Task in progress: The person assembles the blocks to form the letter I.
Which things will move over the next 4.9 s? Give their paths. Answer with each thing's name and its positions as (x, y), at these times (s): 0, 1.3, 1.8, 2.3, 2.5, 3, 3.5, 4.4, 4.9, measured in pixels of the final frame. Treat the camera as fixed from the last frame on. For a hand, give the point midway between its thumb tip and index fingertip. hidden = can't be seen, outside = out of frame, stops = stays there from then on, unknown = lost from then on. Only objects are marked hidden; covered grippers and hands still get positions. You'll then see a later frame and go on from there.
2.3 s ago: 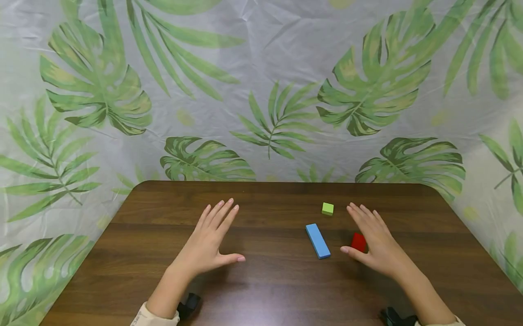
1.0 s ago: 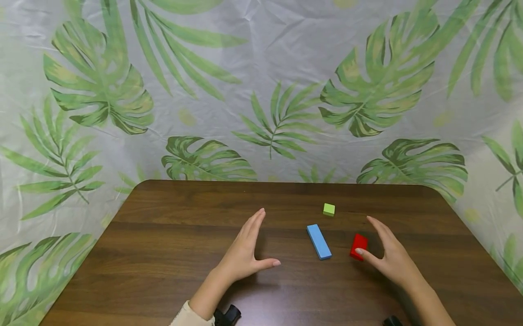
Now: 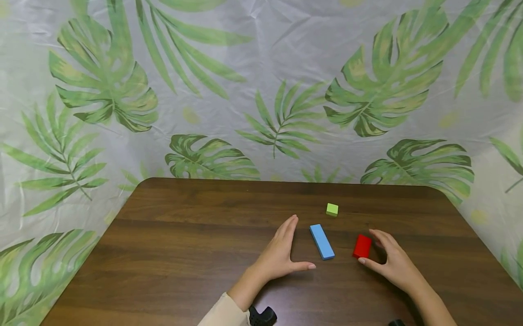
long blue block: (322, 242) (323, 241) (323, 241) (324, 242) (323, 240) (313, 238) (301, 236) (289, 240) (288, 240)
left hand: (309, 238) (322, 238) (323, 239) (324, 240) (324, 238) (314, 236) (301, 234) (290, 237) (289, 237)

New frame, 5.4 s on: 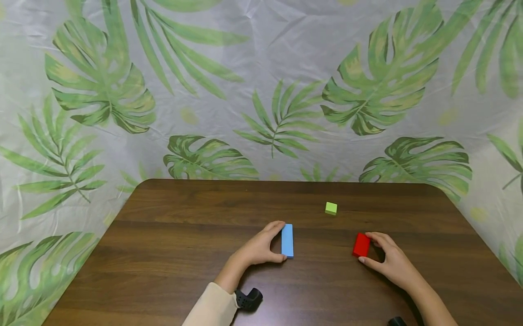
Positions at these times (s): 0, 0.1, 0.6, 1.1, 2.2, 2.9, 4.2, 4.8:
red rectangular block: (361, 245) (361, 245) (361, 245) (360, 245) (337, 243) (316, 249) (290, 272) (288, 273)
right hand: (364, 243) (364, 244) (364, 244) (364, 244) (341, 242) (319, 249) (293, 270) (292, 272)

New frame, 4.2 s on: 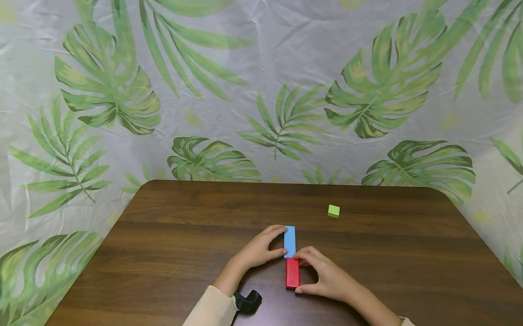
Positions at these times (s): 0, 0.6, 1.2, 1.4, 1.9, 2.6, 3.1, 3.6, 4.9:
right hand: (296, 271) (295, 274) (295, 275) (295, 274) (295, 273) (295, 273) (294, 272) (299, 252) (332, 209)

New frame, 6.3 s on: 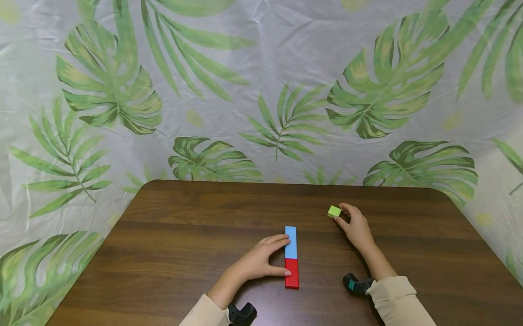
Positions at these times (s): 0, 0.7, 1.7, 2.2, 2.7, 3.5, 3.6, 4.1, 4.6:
small green cube: (334, 212) (331, 211) (313, 210) (304, 211) (299, 213) (294, 217) (293, 217) (291, 219) hidden
right hand: (339, 210) (335, 209) (317, 209) (309, 210) (304, 211) (298, 215) stops

